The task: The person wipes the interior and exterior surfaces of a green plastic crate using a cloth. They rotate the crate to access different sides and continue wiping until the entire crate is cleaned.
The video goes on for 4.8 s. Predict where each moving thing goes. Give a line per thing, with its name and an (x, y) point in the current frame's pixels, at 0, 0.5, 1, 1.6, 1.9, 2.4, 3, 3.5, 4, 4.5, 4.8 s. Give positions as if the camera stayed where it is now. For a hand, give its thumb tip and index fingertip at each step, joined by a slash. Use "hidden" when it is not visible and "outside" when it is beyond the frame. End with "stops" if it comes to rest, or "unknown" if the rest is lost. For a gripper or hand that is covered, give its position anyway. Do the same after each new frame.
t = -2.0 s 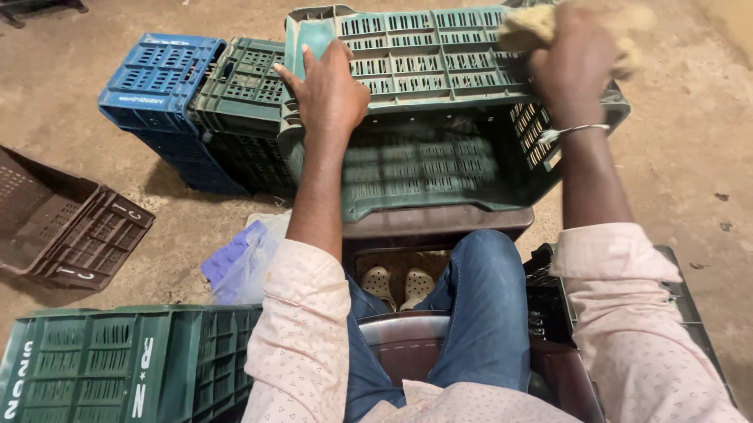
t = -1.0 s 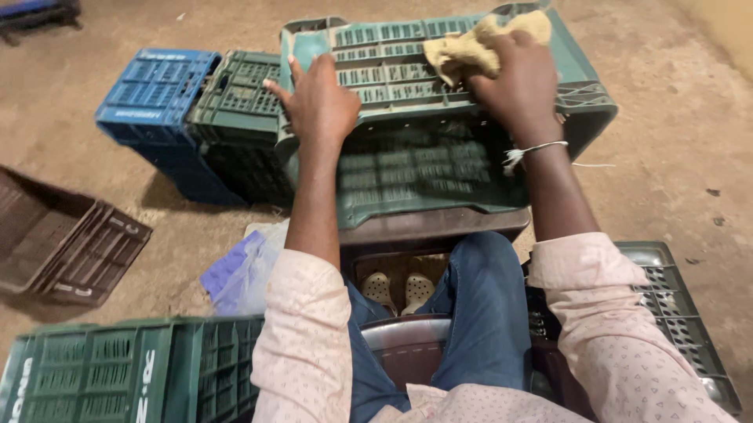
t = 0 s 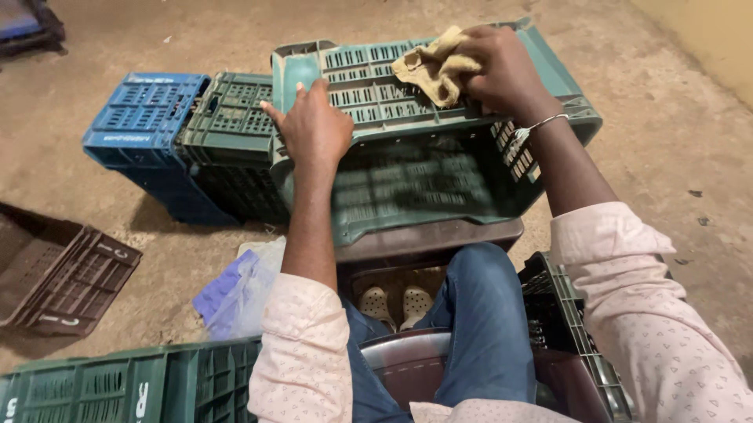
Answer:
green plastic crate: (433, 132) (432, 130) (433, 132) (433, 129) (436, 126) (432, 127) (445, 130) (437, 130) (454, 129) (430, 131) (445, 132)
yellow cloth: (438, 67) (368, 50) (389, 45) (437, 45) (337, 48) (438, 42) (383, 67) (546, 56) (402, 80) (547, 76) (467, 79)
left hand: (331, 116)/(322, 85) (328, 116)/(319, 87) (328, 115)/(322, 86) (332, 114)/(321, 83) (333, 112)/(319, 86) (331, 111)/(321, 85) (319, 63)/(276, 48) (335, 67)/(299, 55) (326, 65)/(304, 48) (338, 77)/(302, 46) (329, 78)/(299, 40)
right hand: (463, 77)/(454, 56) (371, 64)/(366, 5) (411, 53)/(402, 39) (372, 44)/(372, 28) (327, 69)/(307, 43) (445, 32)/(440, 8) (368, 124)/(352, 103) (545, 99)/(532, 67) (378, 160)/(348, 113) (562, 127)/(551, 95) (434, 162)/(408, 120)

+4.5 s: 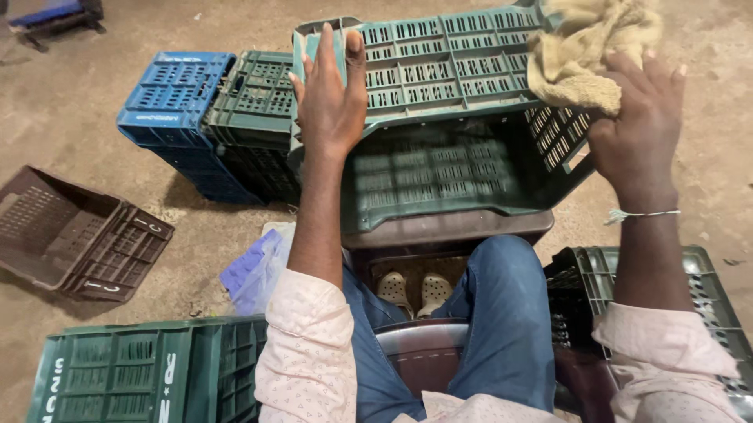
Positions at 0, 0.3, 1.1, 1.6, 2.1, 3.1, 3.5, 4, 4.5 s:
green plastic crate: (453, 115) (469, 117) (463, 120) (463, 120) (455, 117) (465, 117) (462, 121) (447, 126) (457, 113)
yellow cloth: (588, 53) (497, 57) (389, 33) (391, 65) (327, 70) (354, 71) (456, 68) (578, 84) (476, 266)
left hand: (358, 57)/(323, 26) (349, 59)/(320, 19) (255, 76)/(233, 32) (335, 72)/(306, 38) (414, 167)/(408, 147) (427, 182)/(418, 159) (424, 175)/(422, 161) (424, 171)/(424, 161) (329, 155)/(319, 132)
right hand: (602, 110)/(592, 74) (458, 148)/(432, 103) (297, 72)/(285, 48) (380, 131)/(352, 95) (338, 107)/(318, 97) (341, 142)/(304, 118) (522, 103)/(476, 84) (639, 84)/(641, 59) (480, 266)/(496, 235)

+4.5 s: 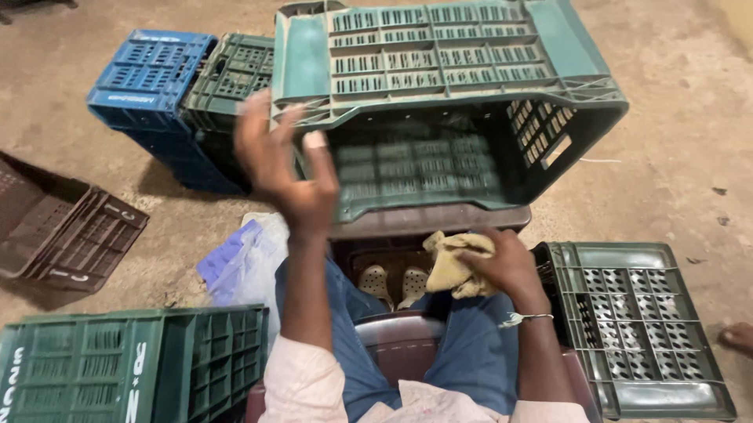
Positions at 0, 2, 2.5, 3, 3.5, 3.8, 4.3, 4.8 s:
green plastic crate: (447, 106) hidden (424, 96) (455, 104) (456, 114) (451, 110) (454, 108) (456, 113)
yellow cloth: (459, 262) hidden (310, 211) (437, 284) (554, 45) (470, 41) (473, 44) (472, 52)
small scrap of clear tape: hidden hidden (399, 78) (399, 78) (399, 78) (386, 87) (372, 97) (381, 101)
right hand: (463, 262)/(479, 232) (333, 217)/(323, 214) (321, 208)/(308, 183) (419, 244)/(415, 225) (578, 25)/outside (483, 49)/(488, 24) stops

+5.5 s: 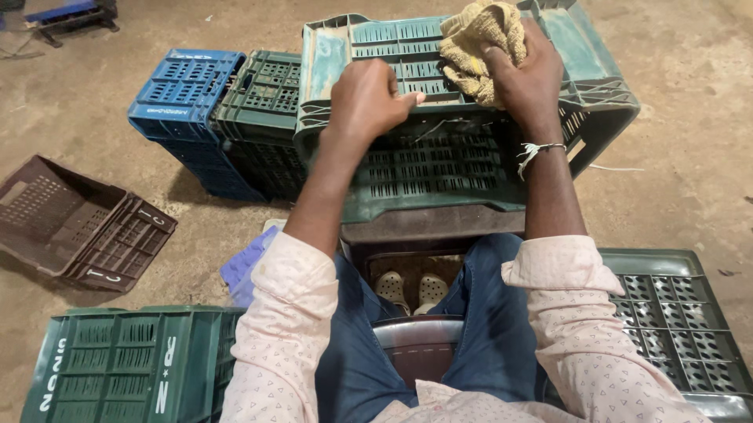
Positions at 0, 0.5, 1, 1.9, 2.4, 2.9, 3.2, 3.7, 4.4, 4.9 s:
yellow cloth: (480, 49) (472, 47) (463, 43) (330, 30) (296, 60) (309, 42) (291, 57) (310, 31) (301, 32) (325, 82)
left hand: (411, 99)/(386, 101) (369, 94)/(368, 100) (131, 112)/(125, 94) (298, 80)/(298, 83) (295, 84)/(289, 81) (301, 84)/(297, 85) (298, 84)/(293, 76) (289, 52)/(273, 43) (300, 47)/(276, 41) (284, 47)/(255, 30)
right hand: (492, 48)/(497, 26) (483, 42)/(495, 21) (466, 36)/(482, 5) (355, 34)/(352, 12) (318, 93)/(318, 73) (323, 70)/(320, 48) (327, 78)/(317, 64) (316, 72)/(317, 49) (313, 42)/(314, 30) (329, 97)/(321, 80)

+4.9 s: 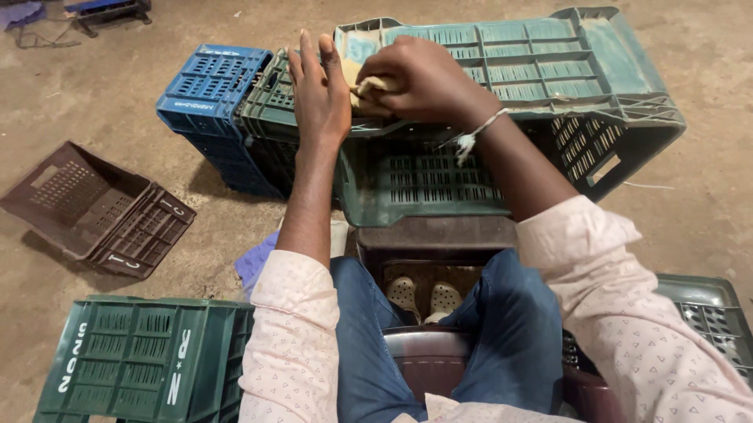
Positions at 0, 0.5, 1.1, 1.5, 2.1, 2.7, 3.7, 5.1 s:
yellow cloth: (367, 88) (360, 104) (432, 82) (438, 90) (445, 74) (568, 59) (426, 68) (664, 40)
left hand: (328, 52)/(298, 33) (319, 57)/(317, 35) (324, 59)/(323, 34) (388, 87)/(343, 47) (353, 68)/(346, 56) (352, 83)/(350, 61) (343, 84)/(347, 62) (448, 85)/(410, 70)
right hand: (370, 103)/(363, 85) (384, 130)/(371, 111) (353, 112)/(349, 103) (478, 123)/(465, 102) (430, 113)/(435, 76) (588, 88)/(590, 64) (443, 94)/(436, 80) (660, 85)/(693, 56)

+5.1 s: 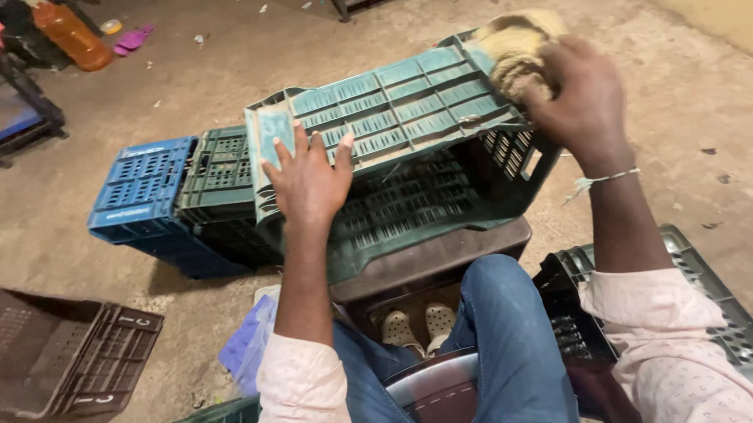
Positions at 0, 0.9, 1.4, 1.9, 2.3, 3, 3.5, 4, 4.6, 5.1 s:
yellow cloth: (518, 53) (488, 76) (459, 45) (482, 78) (374, 120) (440, 85) (379, 114) (465, 61) (348, 125) (427, 96)
left hand: (349, 140)/(313, 133) (382, 166)/(330, 130) (382, 177)/(335, 130) (380, 173)/(332, 132) (378, 176)/(332, 130) (379, 177)/(332, 133) (380, 178)/(331, 132) (380, 177)/(330, 129) (372, 180)/(293, 111) (374, 180)/(293, 111)
right hand: (529, 90)/(545, 60) (496, 91)/(499, 59) (476, 46)/(465, 22) (497, 96)/(499, 68) (395, 148)/(383, 115) (435, 114)/(440, 90) (392, 141)/(397, 116) (460, 83)/(469, 64) (365, 149)/(356, 119) (430, 126)/(432, 91)

